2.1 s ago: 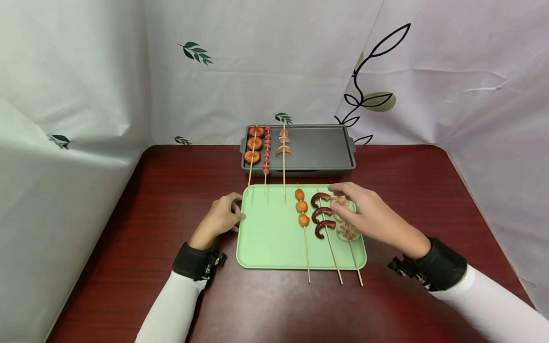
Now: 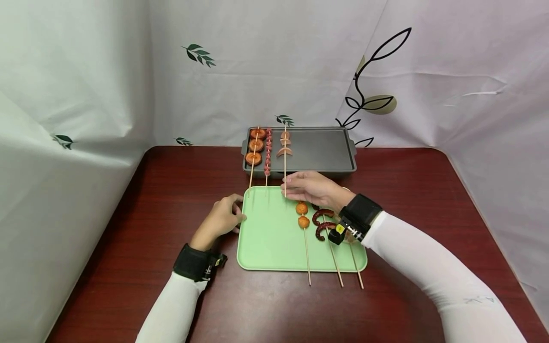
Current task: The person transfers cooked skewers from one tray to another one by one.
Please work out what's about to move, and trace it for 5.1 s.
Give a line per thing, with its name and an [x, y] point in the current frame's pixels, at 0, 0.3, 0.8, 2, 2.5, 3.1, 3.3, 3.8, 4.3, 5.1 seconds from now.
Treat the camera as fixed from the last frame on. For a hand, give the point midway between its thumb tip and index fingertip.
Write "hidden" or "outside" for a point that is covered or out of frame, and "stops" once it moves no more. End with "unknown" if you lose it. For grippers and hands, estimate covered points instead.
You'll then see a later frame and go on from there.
shrimp skewer: [285, 152] [285, 153] [286, 151] [288, 169] [289, 191] [290, 211] [292, 213] [290, 218] stops
right hand: [288, 181] [285, 180] [286, 180] [289, 214] [292, 240] [295, 260] [295, 261] [294, 263] [294, 262] [301, 251]

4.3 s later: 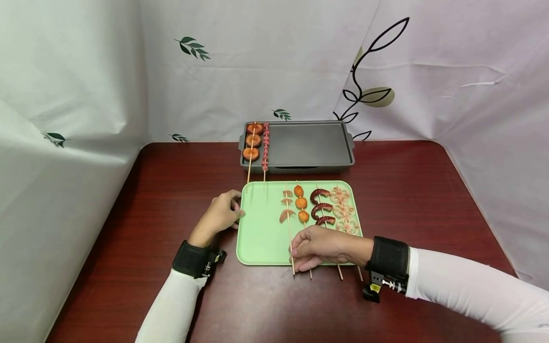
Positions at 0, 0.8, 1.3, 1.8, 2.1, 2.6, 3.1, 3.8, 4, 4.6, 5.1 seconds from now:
left hand: [245, 205] [244, 205] [244, 205] [244, 205] [244, 204] [244, 205] [244, 205] [243, 205] [241, 202] [233, 180] [243, 166]
right hand: [293, 258] [300, 246] [320, 208] [343, 189] [354, 192] [361, 213] stops

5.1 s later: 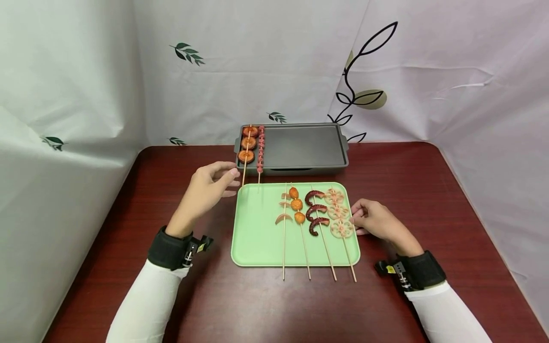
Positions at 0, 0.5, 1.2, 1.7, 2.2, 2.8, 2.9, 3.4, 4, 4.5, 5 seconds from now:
red meat cube skewer: [261, 154] [261, 154] [261, 154] [261, 155] [261, 155] [266, 150] [266, 150] [267, 153] [272, 162] [271, 171] [268, 184]
left hand: [237, 168] [247, 169] [256, 177] [261, 180] [261, 180] [265, 180] [265, 181] [266, 187] [268, 200] [267, 212] [265, 225]

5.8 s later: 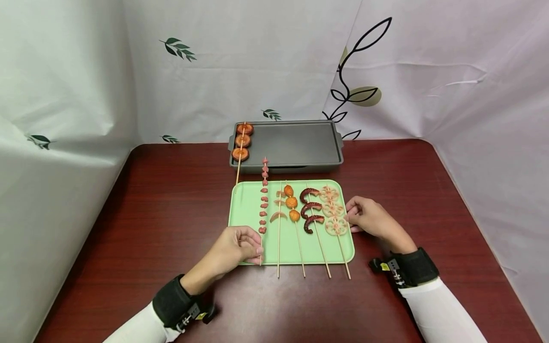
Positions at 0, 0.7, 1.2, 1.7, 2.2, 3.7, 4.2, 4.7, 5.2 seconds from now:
red meat cube skewer: [264, 208] [265, 221] stops
left hand: [263, 252] [263, 263] [265, 262] [267, 264] [267, 262] [241, 217] [228, 186] [223, 171] [226, 172]

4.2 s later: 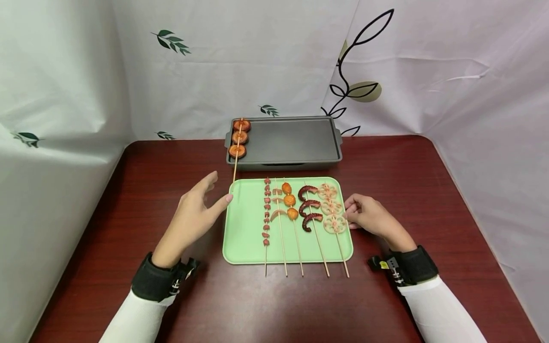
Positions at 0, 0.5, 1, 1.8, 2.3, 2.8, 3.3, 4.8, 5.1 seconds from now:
mushroom skewer: [238, 150] [238, 150] [238, 150] [237, 149] [238, 150] [238, 150] [239, 151] [236, 176] [239, 185]
left hand: [224, 185] [219, 169] [223, 170] [235, 174] [236, 175] [236, 174] [237, 177] [234, 214] [235, 227]

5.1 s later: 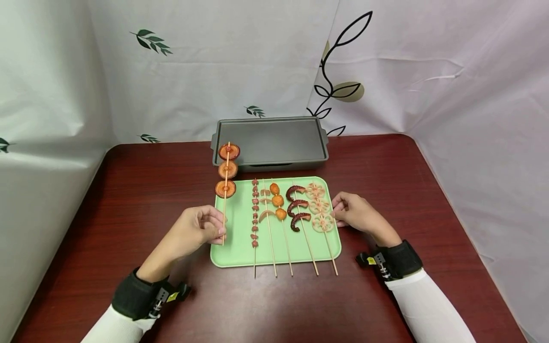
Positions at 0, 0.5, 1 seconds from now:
mushroom skewer: [226, 187] [227, 209] [228, 220]
left hand: [223, 230] [224, 254] [227, 261]

